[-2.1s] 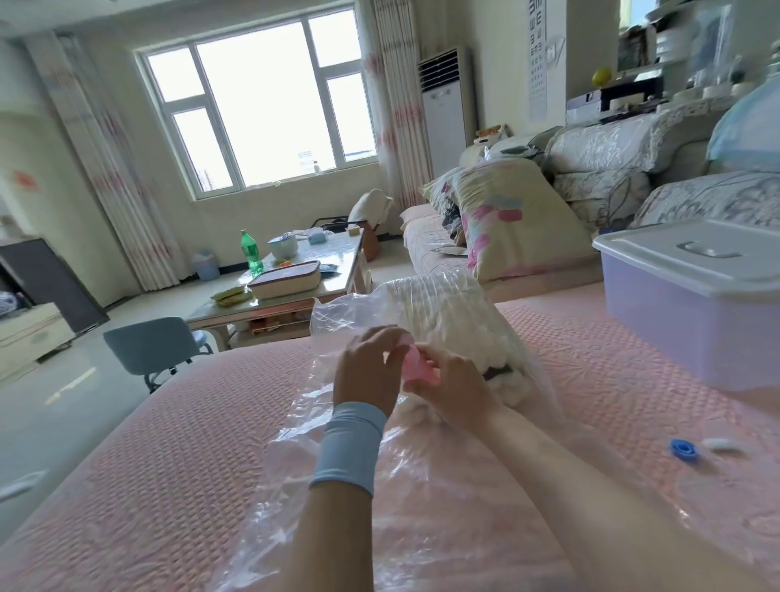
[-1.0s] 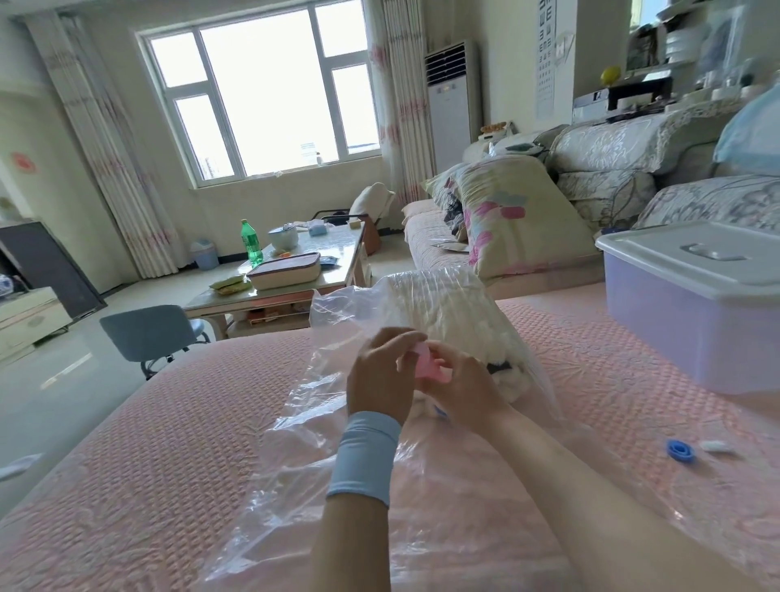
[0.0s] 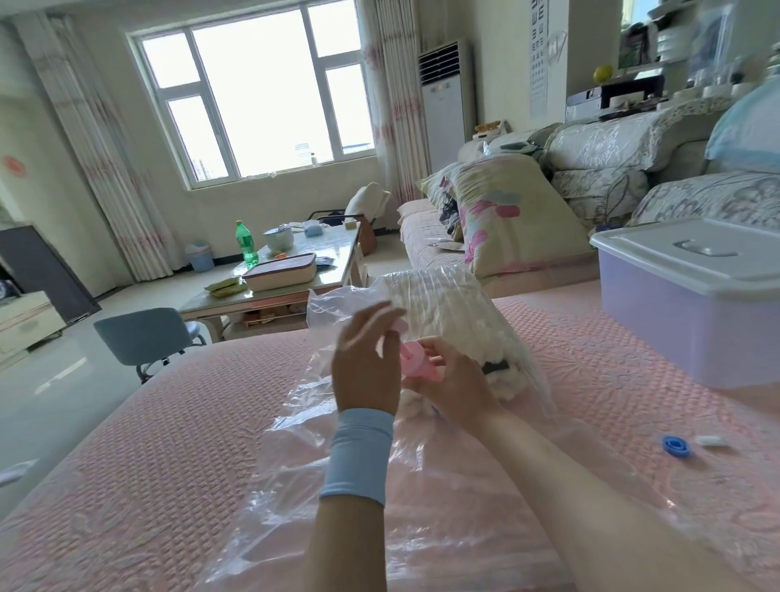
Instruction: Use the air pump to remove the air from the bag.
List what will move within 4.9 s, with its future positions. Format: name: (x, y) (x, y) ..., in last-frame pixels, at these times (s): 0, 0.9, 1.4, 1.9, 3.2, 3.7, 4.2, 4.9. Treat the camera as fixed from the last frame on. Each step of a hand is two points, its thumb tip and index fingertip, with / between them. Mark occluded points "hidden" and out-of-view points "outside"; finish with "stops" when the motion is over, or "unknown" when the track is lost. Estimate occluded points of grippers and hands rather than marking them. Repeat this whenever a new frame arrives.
left hand: (389, 327)/(401, 312) (353, 275)/(358, 259) (354, 277)/(362, 261) (361, 280)/(367, 268) (395, 320)/(405, 305) (379, 293)/(387, 277) (370, 281)/(377, 266) (405, 333)/(417, 317)

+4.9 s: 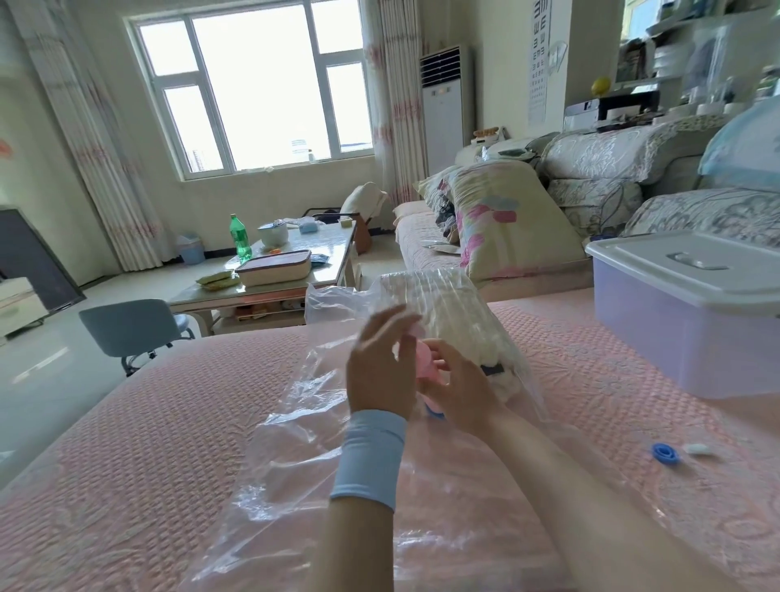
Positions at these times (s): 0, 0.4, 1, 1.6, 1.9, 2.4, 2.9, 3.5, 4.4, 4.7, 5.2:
pink hand air pump: (424, 363) (416, 358) (418, 360) (444, 359) (448, 354) (448, 352) (450, 355) (450, 355) (444, 370) (449, 361) (449, 360)
left hand: (405, 332)/(419, 317) (380, 270)/(392, 257) (377, 270)/(390, 250) (442, 393)/(437, 347) (464, 374)/(451, 345) (463, 374)/(451, 342) (470, 375)/(456, 347) (471, 376)/(454, 343) (464, 382)/(456, 355) stops
right hand: (407, 382)/(412, 352) (410, 385)/(412, 352) (412, 385)/(414, 353) (429, 375)/(436, 345) (449, 350)/(457, 327) (468, 256)/(473, 262) (458, 307)/(441, 306) (476, 284)/(449, 265) (460, 360)/(436, 355) (484, 272)/(454, 258) (481, 272)/(451, 252)

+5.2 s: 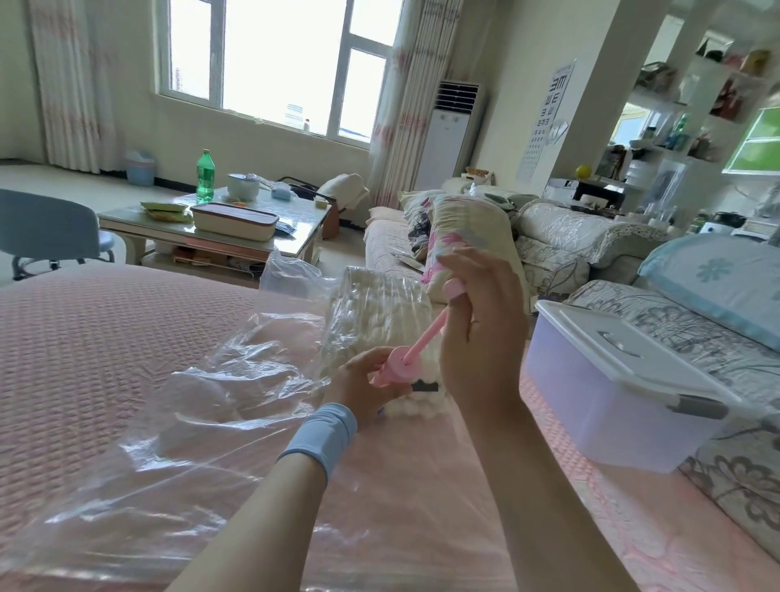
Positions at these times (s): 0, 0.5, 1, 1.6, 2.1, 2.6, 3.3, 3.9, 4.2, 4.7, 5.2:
pink hand air pump: (403, 363) (403, 364) (402, 365) (404, 363) (401, 363) (399, 362) (403, 363) (404, 365) (390, 368) (388, 375) (392, 368)
right hand: (466, 288)/(446, 260) (454, 298)/(436, 271) (441, 314)/(421, 290) (457, 291)/(440, 255) (447, 303)/(430, 268) (427, 321)/(406, 296) (458, 286)/(439, 254) (459, 297)/(439, 267) (407, 359)/(389, 337) (404, 368)/(388, 352) (416, 352)/(398, 331)

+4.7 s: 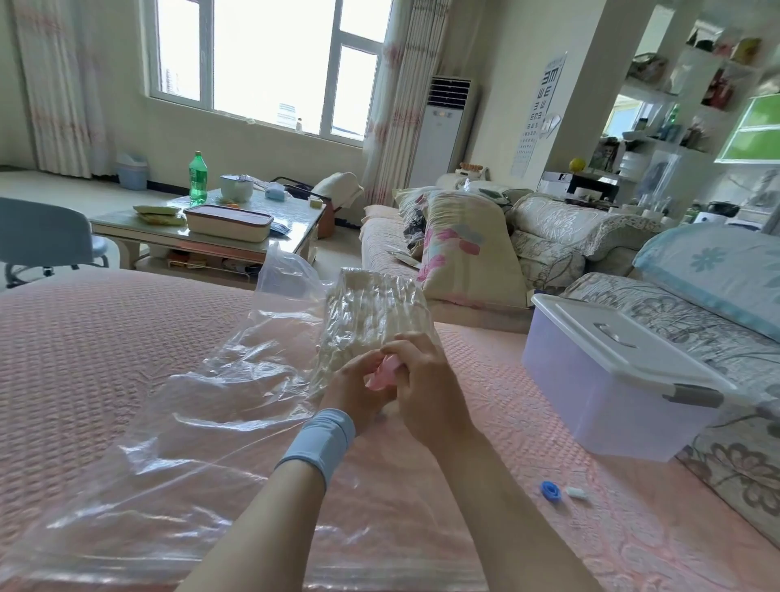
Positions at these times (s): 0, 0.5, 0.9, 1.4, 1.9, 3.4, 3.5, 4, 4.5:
pink hand air pump: (385, 372) (389, 366) (399, 362) (396, 362) (394, 364) (385, 375) (387, 370) (383, 376) (384, 376)
right hand: (401, 366)/(384, 349) (411, 349)/(393, 329) (450, 289)/(431, 269) (446, 293)/(426, 266) (428, 315)/(408, 294) (406, 366)/(387, 347) (408, 356)/(389, 335) (401, 367)/(383, 351) (405, 369)/(385, 348)

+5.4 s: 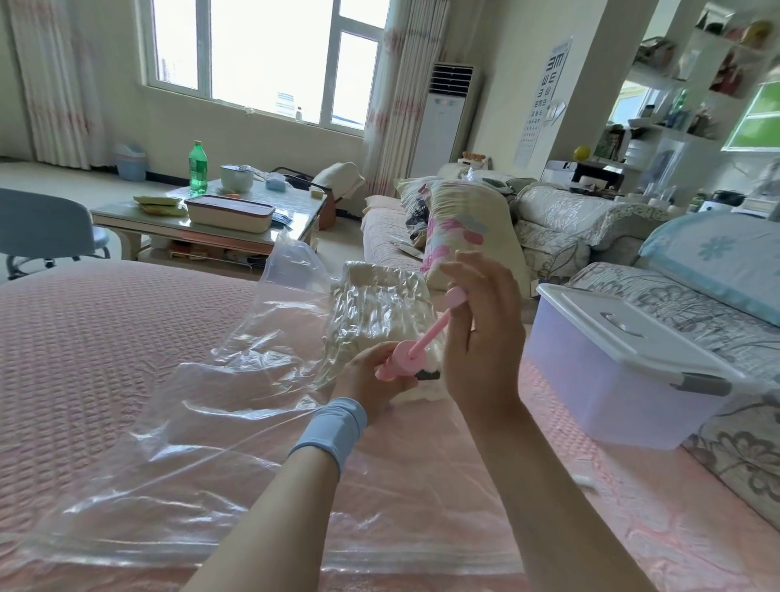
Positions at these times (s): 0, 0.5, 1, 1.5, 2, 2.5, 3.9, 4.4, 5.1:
pink hand air pump: (408, 356) (389, 366) (389, 353) (382, 345) (376, 342) (373, 340) (369, 341) (373, 349) (370, 342)
left hand: (416, 384)/(412, 348) (365, 335)/(395, 311) (397, 311)/(404, 312) (372, 330)/(394, 324) (368, 308)/(388, 302) (368, 289)/(384, 279) (365, 273)/(376, 271) (369, 318)/(383, 321) (367, 255)/(374, 252)
right hand: (467, 291)/(447, 267) (394, 370)/(399, 298) (367, 352)/(375, 334) (358, 351)/(370, 327) (351, 354)/(363, 328) (353, 357)/(363, 332) (349, 364)/(362, 335) stops

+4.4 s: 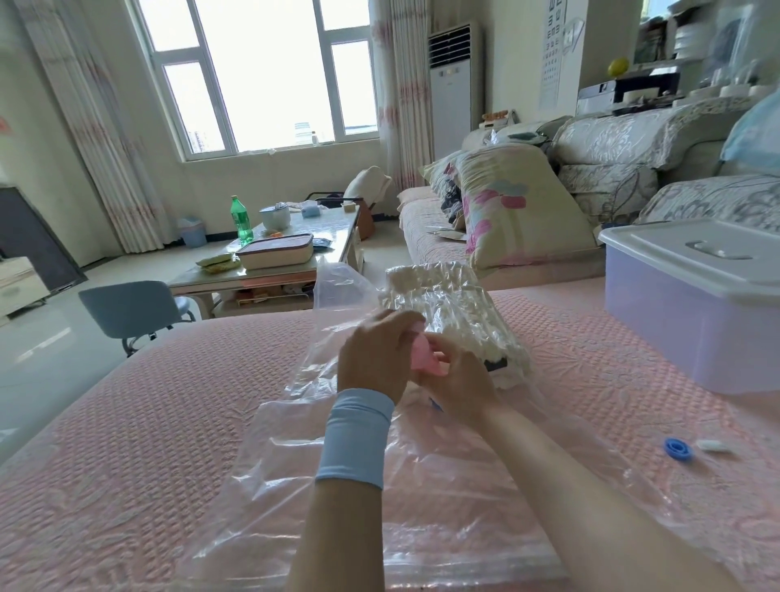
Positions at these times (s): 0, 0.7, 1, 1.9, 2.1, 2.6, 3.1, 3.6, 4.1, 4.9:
left hand: (409, 326)/(424, 325) (381, 268)/(389, 261) (407, 332)/(426, 320) (365, 254)/(377, 243) (401, 320)/(416, 307) (381, 290)/(391, 272) (370, 265)/(377, 252) (368, 253)/(375, 241) (386, 267)/(394, 257) (382, 312)/(401, 302)
right hand: (406, 374)/(412, 346) (410, 373)/(413, 342) (405, 370)/(411, 341) (408, 372)/(413, 339) (404, 370)/(413, 340) (403, 375)/(411, 341) (406, 377)/(412, 343) (408, 374)/(414, 340) (409, 373)/(415, 340) (466, 354)/(435, 325)

